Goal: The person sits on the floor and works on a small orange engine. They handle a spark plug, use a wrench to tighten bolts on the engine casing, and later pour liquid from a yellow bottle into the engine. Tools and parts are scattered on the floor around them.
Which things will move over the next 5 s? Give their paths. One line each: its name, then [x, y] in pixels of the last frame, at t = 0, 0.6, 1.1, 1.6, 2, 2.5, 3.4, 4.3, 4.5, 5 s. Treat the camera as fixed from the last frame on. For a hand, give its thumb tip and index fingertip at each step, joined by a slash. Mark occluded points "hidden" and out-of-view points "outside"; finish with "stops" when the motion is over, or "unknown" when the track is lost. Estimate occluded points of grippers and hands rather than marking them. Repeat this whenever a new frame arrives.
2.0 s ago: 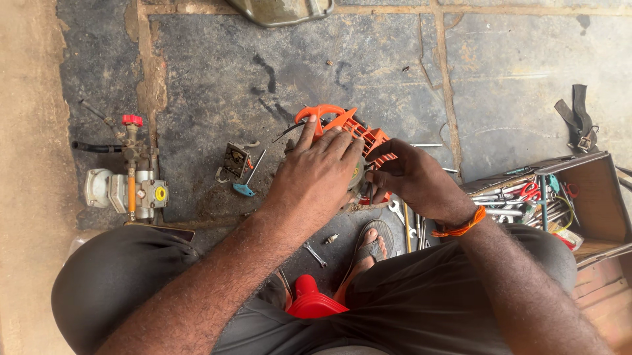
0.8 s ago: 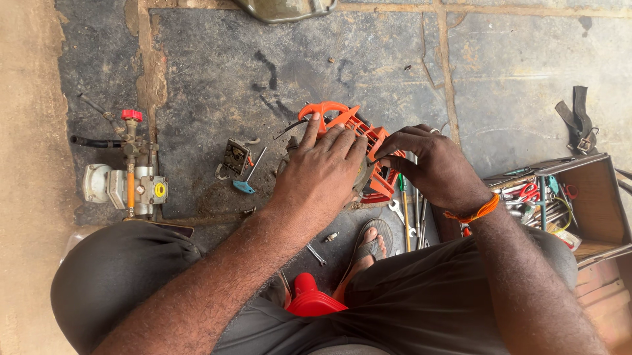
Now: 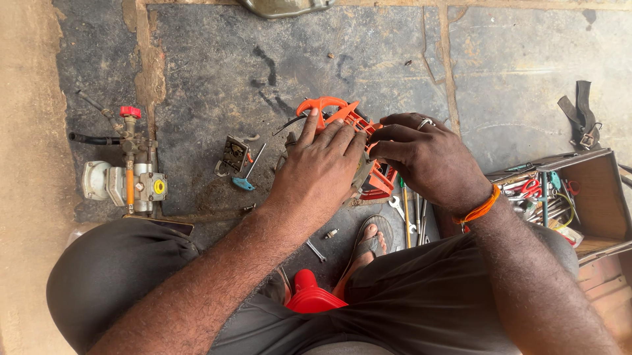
thin metal hex key: [370, 147] [369, 160] [404, 138] [373, 160] [373, 161] [373, 152] [376, 156] [395, 140] [391, 153] [376, 159]
right hand: [383, 165]/[375, 154] [372, 157]/[372, 141] [391, 157]/[394, 142] [382, 164]/[376, 158] [382, 163]/[374, 156] [381, 160]/[373, 156] [387, 163]/[380, 146] [400, 154]/[401, 138] [395, 157]/[394, 150] [384, 165]/[381, 155]

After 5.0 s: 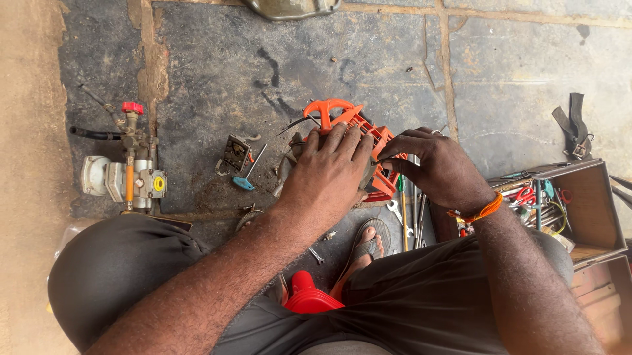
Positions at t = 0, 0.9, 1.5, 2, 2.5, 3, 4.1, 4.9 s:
thin metal hex key: [379, 162] [379, 161] [377, 166] [394, 140] [380, 163] [380, 161] [377, 185] [382, 159]
left hand: [366, 199]/[366, 135] [371, 180]/[362, 142] [367, 179]/[370, 139] [367, 197]/[374, 133] [364, 194]/[370, 134] [364, 191]/[370, 135] [372, 192]/[376, 133] [360, 196]/[373, 131]
right hand: [387, 168]/[384, 158] [388, 165]/[393, 157] [375, 171]/[371, 159] [398, 155]/[398, 141] [390, 166]/[383, 160] [390, 167]/[382, 159] [378, 167]/[379, 160] [388, 164]/[387, 152]

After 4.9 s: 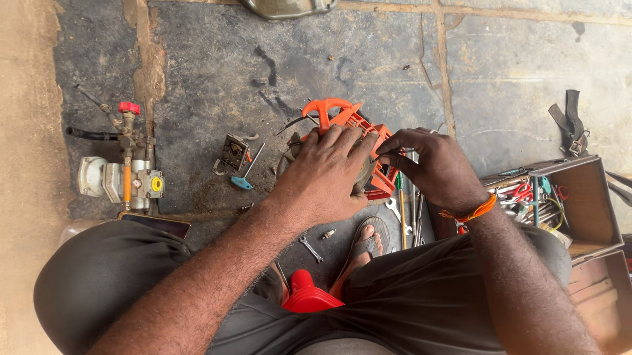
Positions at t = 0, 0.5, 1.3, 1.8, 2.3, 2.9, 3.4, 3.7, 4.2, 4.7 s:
small orange engine with grey starter cover: [347, 152] [344, 152] [343, 153] [346, 153] [346, 153] [348, 155] [334, 163] [333, 161] stops
thin metal hex key: [380, 156] [379, 159] [377, 165] [381, 176] [384, 176] [376, 173] [370, 175] [376, 166] [374, 170] [384, 170]
left hand: [358, 194]/[370, 128] [354, 192]/[370, 131] [362, 178]/[376, 128] [368, 180]/[367, 130] [367, 175]/[367, 140] [371, 178]/[376, 126] [338, 126]/[342, 105] [333, 132]/[325, 107] [338, 124]/[324, 94] [339, 116]/[314, 97]
right hand: [386, 161]/[385, 149] [383, 167]/[381, 157] [380, 170]/[393, 140] [386, 173]/[387, 187] [386, 192]/[398, 210] [370, 189]/[370, 199] [376, 168]/[375, 179] [384, 171]/[377, 171] [376, 177]/[375, 178] [399, 170]/[387, 169]

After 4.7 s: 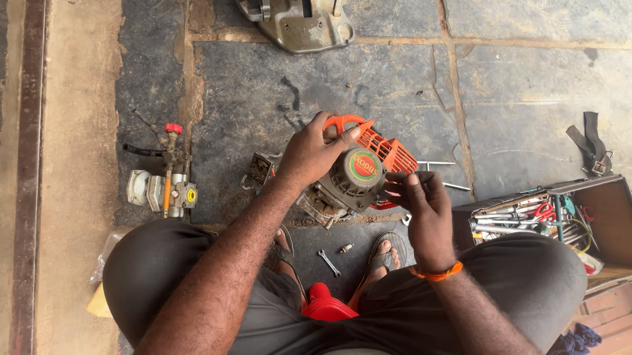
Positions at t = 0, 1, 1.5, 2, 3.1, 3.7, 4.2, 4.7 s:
small orange engine with grey starter cover: [354, 171] [347, 169] [345, 167] [348, 167] [349, 167] [347, 167] [344, 151] [348, 158]
thin metal hex key: [398, 180] [404, 157] [397, 200] [391, 205] [399, 212] [384, 223] hidden hidden
left hand: [356, 133]/[333, 117] [351, 173]/[313, 134] [370, 220]/[383, 141] [384, 219]/[386, 146] [375, 221]/[383, 143] [372, 214]/[384, 139] [397, 185]/[391, 143] [396, 183]/[390, 146]
right hand: [411, 180]/[401, 180] [412, 163]/[404, 163] [394, 208]/[392, 199] [398, 210]/[391, 202] [414, 227]/[415, 209] [389, 256]/[394, 235] [406, 226]/[414, 207] [403, 233]/[405, 216]

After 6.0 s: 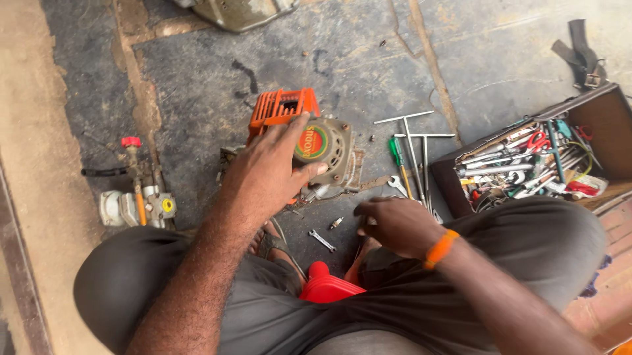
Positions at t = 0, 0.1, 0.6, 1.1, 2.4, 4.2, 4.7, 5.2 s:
yellow plastic fuel tank with orange cap: hidden hidden hidden hidden hidden [154, 345] outside hidden
left hand: [324, 167]/[298, 111] [318, 162]/[288, 108] [291, 122]/[260, 93] [302, 136]/[270, 99] [332, 168]/[309, 111] [151, 330]/[179, 329] [138, 335]/[155, 328] unknown
right hand: [358, 231]/[356, 215] [352, 235]/[347, 216] [329, 201]/[323, 195] [320, 229]/[321, 224] [356, 181]/[361, 177] unknown

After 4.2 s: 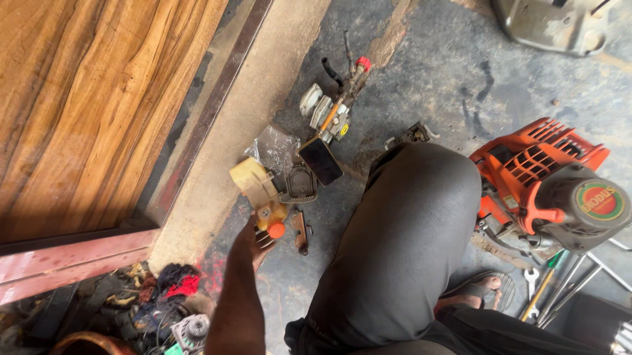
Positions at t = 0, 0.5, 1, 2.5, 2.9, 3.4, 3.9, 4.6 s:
yellow plastic fuel tank with orange cap: [270, 217] [263, 220] hidden outside outside [628, 272] [626, 248] [626, 279]
left hand: [255, 201]/[264, 217] [251, 197]/[257, 202] unknown

